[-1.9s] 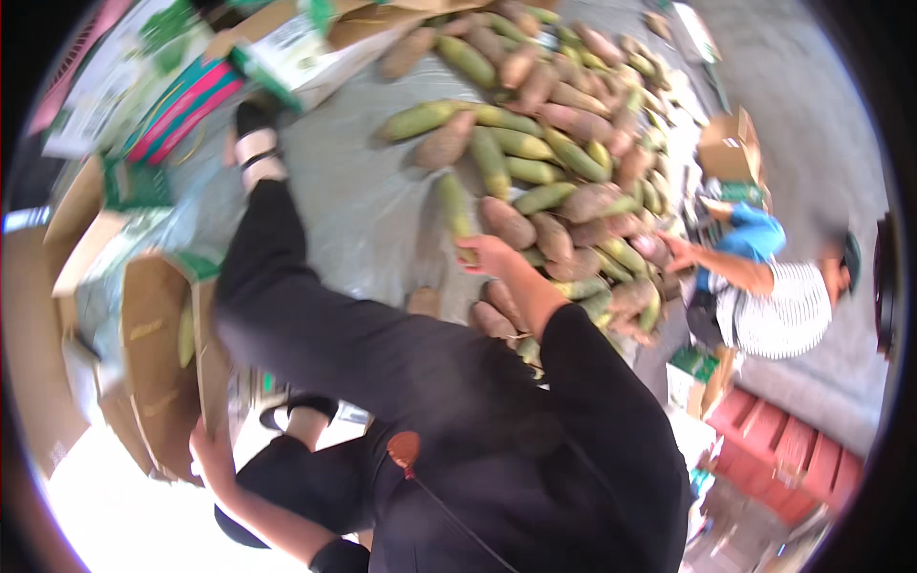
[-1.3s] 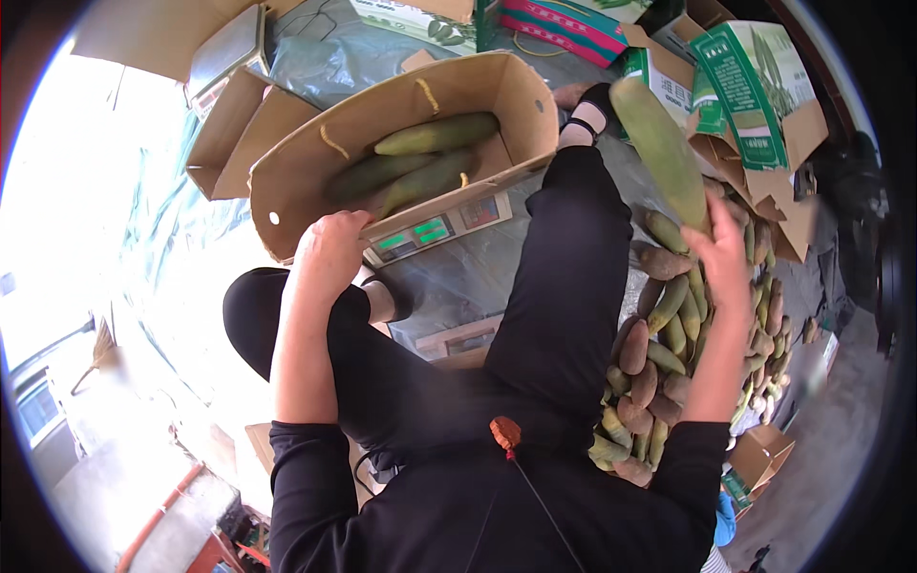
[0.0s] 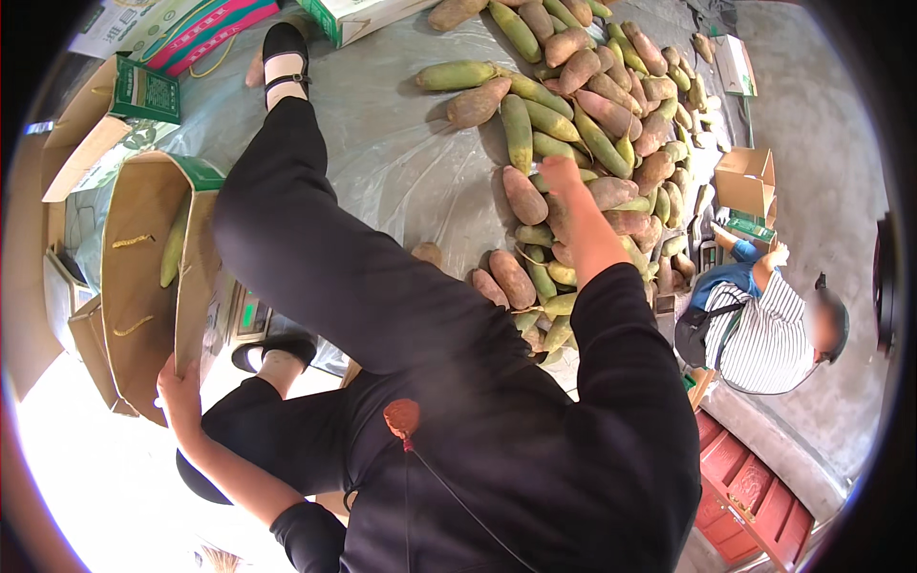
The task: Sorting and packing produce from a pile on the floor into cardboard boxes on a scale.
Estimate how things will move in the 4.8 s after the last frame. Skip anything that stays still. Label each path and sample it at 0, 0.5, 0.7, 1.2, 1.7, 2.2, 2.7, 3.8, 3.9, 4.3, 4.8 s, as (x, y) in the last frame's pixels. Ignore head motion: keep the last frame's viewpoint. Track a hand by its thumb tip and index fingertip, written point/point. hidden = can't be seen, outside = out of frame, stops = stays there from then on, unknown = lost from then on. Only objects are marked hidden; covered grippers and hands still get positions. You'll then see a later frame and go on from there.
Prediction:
open cardboard box with yellow cord handles: (160, 279) (155, 289) (154, 293) (166, 281) (161, 289) (148, 319) (166, 286) (169, 283) (165, 282) stops
thick green radish: (517, 133) (513, 127) (510, 118) (515, 122) outside (133, 245) (185, 250) stops
reddish-brown radish: (524, 195) (524, 195) (524, 195) (524, 195) (524, 195) hidden hidden (499, 200) (496, 201) (491, 196) (306, 50)
left hand: (192, 363)/(186, 349) (185, 370)/(182, 366) (185, 379)/(182, 374) (194, 368)/(190, 357) (198, 363)/(196, 348) (198, 361)/(192, 345) (195, 364)/(190, 348) (198, 368)/(192, 353) (197, 367)/(194, 353) (198, 370)/(195, 355) (201, 365)/(197, 346)
right hand: (532, 170)/(539, 165) (510, 144)/(537, 127) (501, 142)/(527, 124) (509, 141)/(534, 126) outside (110, 289)/(122, 256) (214, 124)/(216, 84) (508, 221)/(518, 183) (508, 226)/(514, 189) (505, 221)/(512, 186) (328, 96)/(325, 10)

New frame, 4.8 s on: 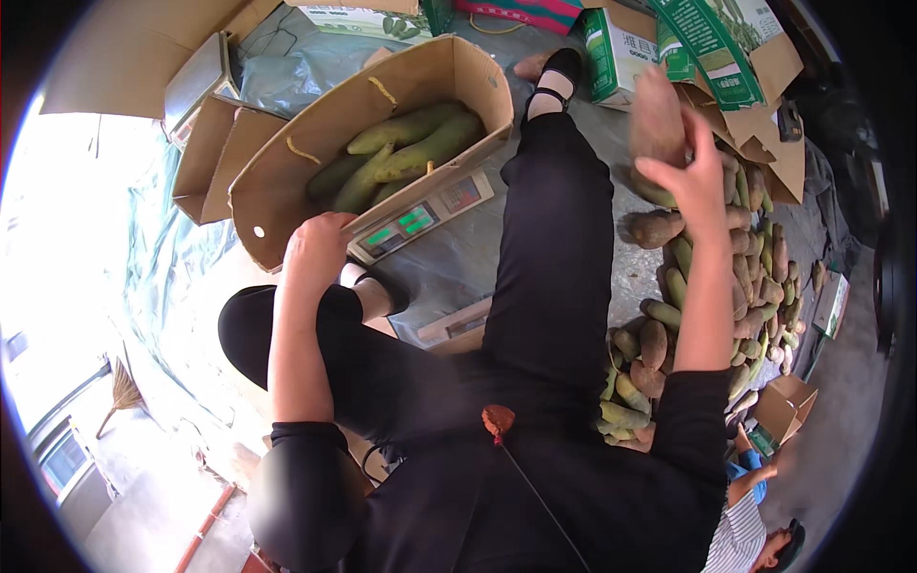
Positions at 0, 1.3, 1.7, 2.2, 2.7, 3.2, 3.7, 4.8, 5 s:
open cardboard box with yellow cord handles: (370, 150) (369, 142) (360, 141) (350, 141) (363, 145) (369, 142) (355, 141) (370, 150) (368, 149)
reddish-brown radish: (656, 122) hidden hidden hidden hidden hidden hidden (325, 211) (325, 211)
large reddish-brown radish: (646, 378) (646, 378) (646, 378) (643, 377) (640, 380) (614, 347) (611, 336) (661, 239) (688, 136)
left hand: (346, 237)/(353, 219) (335, 229)/(333, 212) (323, 234)/(320, 212) (310, 235)/(309, 209) (324, 242)/(318, 215) (327, 239)/(324, 211) (314, 239)/(313, 213) (330, 252)/(321, 217) (327, 250)/(318, 215)
right hand: (646, 160)/(674, 106) (689, 281)/(693, 277) (657, 362)/(661, 362) (647, 387)/(654, 370) (644, 386)/(649, 374) (602, 361)/(621, 349) (600, 350)/(621, 339) (653, 255)/(671, 232) (683, 166)/(702, 121)

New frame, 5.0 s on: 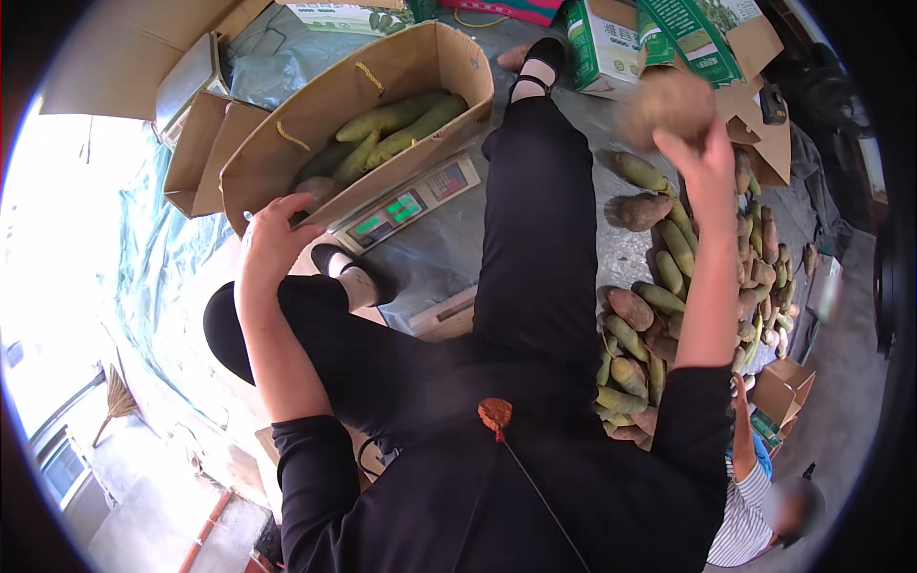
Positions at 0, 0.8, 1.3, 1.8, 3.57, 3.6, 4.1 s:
open cardboard box with yellow cord handles: (358, 133) (361, 130) (345, 126) (345, 121) (365, 142) (349, 150) (360, 140)
large reddish-brown radish: (666, 109) (427, 100) stops
long green radish with root tail: hidden hidden hidden hidden (637, 347) (631, 333) (646, 67)
left hand: (318, 231)/(309, 198) (311, 229)/(311, 206) (301, 220)/(299, 195) (296, 208)/(295, 185) (305, 224)/(296, 195) (302, 227)/(293, 197) (314, 220)/(304, 191)
right hand: (661, 133)/(678, 91) (579, 87)/(590, 50) (604, 323)/(606, 312) (590, 350)/(591, 342) (663, 325)/(660, 325) (668, 316)/(663, 316) (769, 114)/(746, 98)

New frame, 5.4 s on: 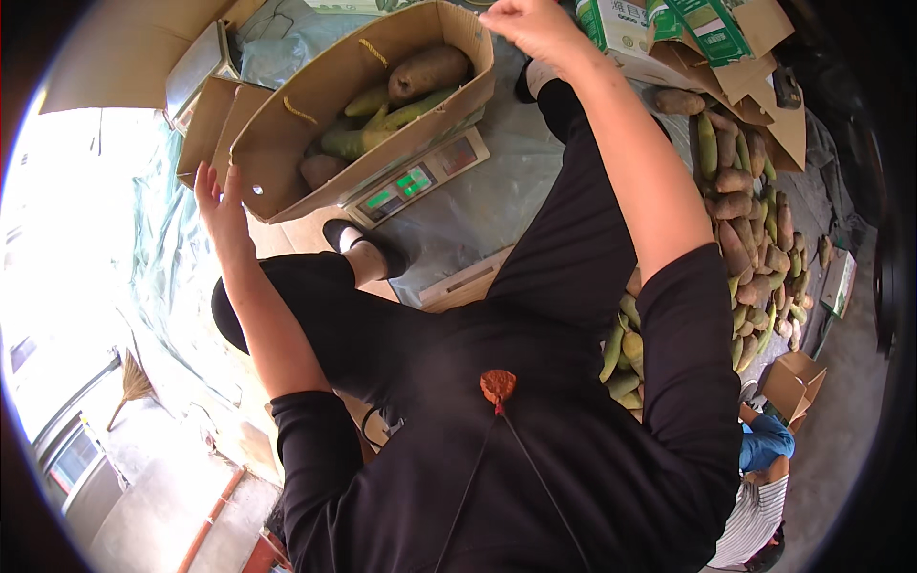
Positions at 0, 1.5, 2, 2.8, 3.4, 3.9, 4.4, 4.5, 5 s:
open cardboard box with yellow cord handles: (365, 115) (283, 156) (238, 304) (262, 365) (275, 355) (278, 354) (303, 349) (312, 357) (338, 415)
printed cardboard box of radishes: hidden (340, 396) (340, 396) (339, 429) (394, 458) (338, 453) (338, 453) (338, 453) hidden
left hand: (232, 166)/(203, 164) (211, 208)/(227, 210) (215, 356)/(227, 354) (390, 414)/(379, 404) (437, 484)/(437, 478) (294, 447)/(294, 449) (288, 400)/(297, 404) (293, 408)/(300, 412) (256, 398)/(256, 396)
right hand: (487, 10)/(492, 15) (345, 6)/(358, 4) (219, 257)/(230, 225) (265, 326)/(268, 318) (292, 300)/(291, 280) (298, 290)/(291, 276) (304, 321)/(302, 284) (302, 333)/(316, 310) (317, 402)/(321, 395)

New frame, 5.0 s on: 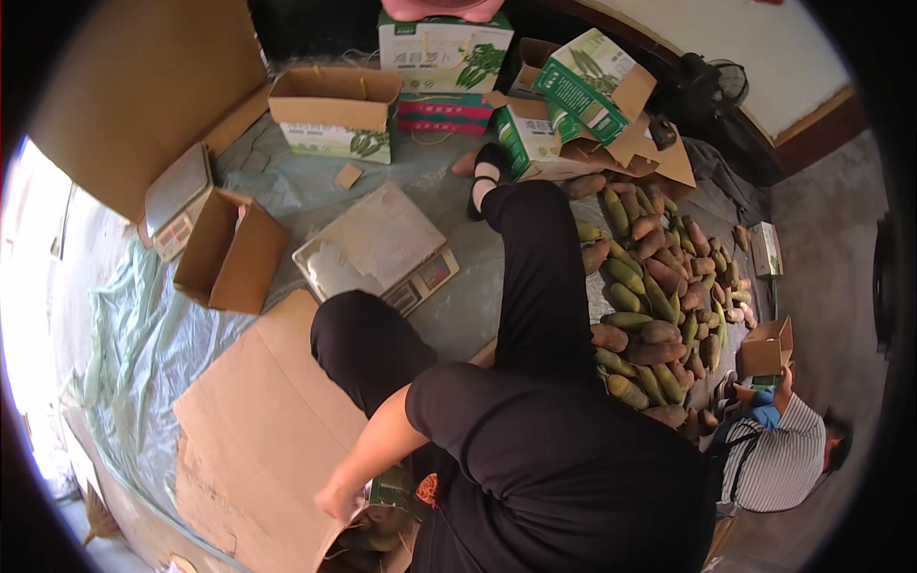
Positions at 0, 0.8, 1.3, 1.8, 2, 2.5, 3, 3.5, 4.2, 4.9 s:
green and white cardboard box with flaps: (595, 86) (595, 86) (595, 86) (588, 85) (583, 87) (594, 93) (381, 115) (354, 219) (360, 235) (339, 233)
left hand: (271, 537)/(270, 535) (335, 263)/(320, 231) (465, 171)/(452, 142) (524, 132)/(514, 102) (436, 166)/(447, 136) (372, 202)/(376, 183) (379, 217)/(374, 189) (373, 289)/(358, 251) (350, 284)/(343, 275) (349, 278)/(341, 272)
right hand: (351, 523)/(352, 517) (554, 92)/(550, 87) (635, 121)/(640, 126) (624, 106)/(623, 113) (615, 93)/(611, 97) (624, 105)/(618, 102) (501, 163)/(490, 154) (433, 224)/(429, 218) (588, 259)/(586, 252) (585, 376)/(591, 367)

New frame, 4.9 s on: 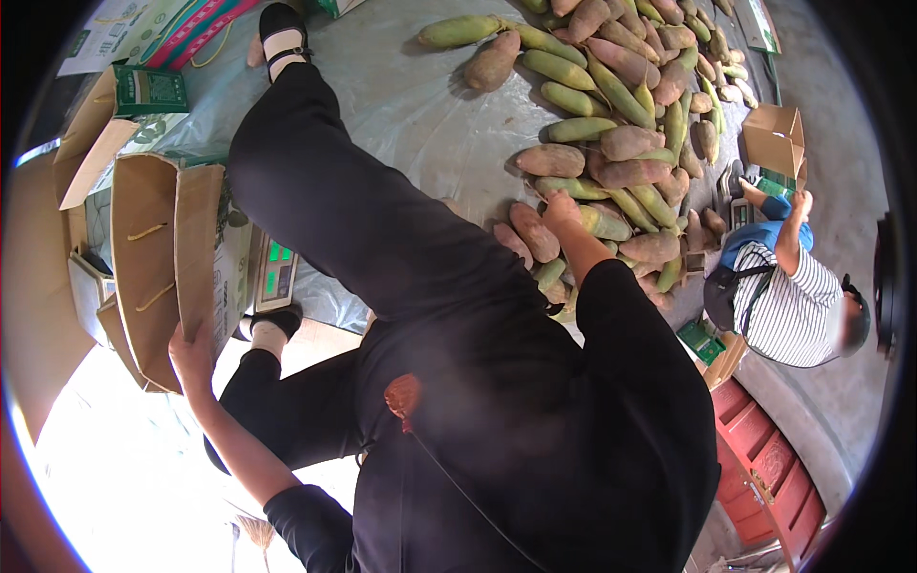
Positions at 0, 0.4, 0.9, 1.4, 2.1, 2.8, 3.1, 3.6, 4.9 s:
green and white cardboard box with flaps: (175, 269) (174, 272) (174, 279) (179, 256) (183, 258) (172, 270) (181, 273) (188, 246) (177, 262)
pale green radish with thin root: (605, 222) (605, 222) (601, 221) (590, 209) (268, 22) hidden hidden hidden hidden
left hand: (204, 324)/(198, 315) (200, 329)/(195, 316) (201, 334)/(195, 326) (210, 324)/(203, 309) (213, 321)/(206, 308) (210, 328)/(204, 317) (208, 329)/(205, 314) (212, 308)/(208, 296) (203, 329)/(201, 322)
right hand: (539, 215)/(546, 198) (557, 217)/(551, 199) (554, 211)/(553, 210) (589, 170)/(588, 173) outside (172, 270)/(170, 268) (137, 303)/(130, 297) (544, 125)/(545, 124) (542, 197)/(538, 188)

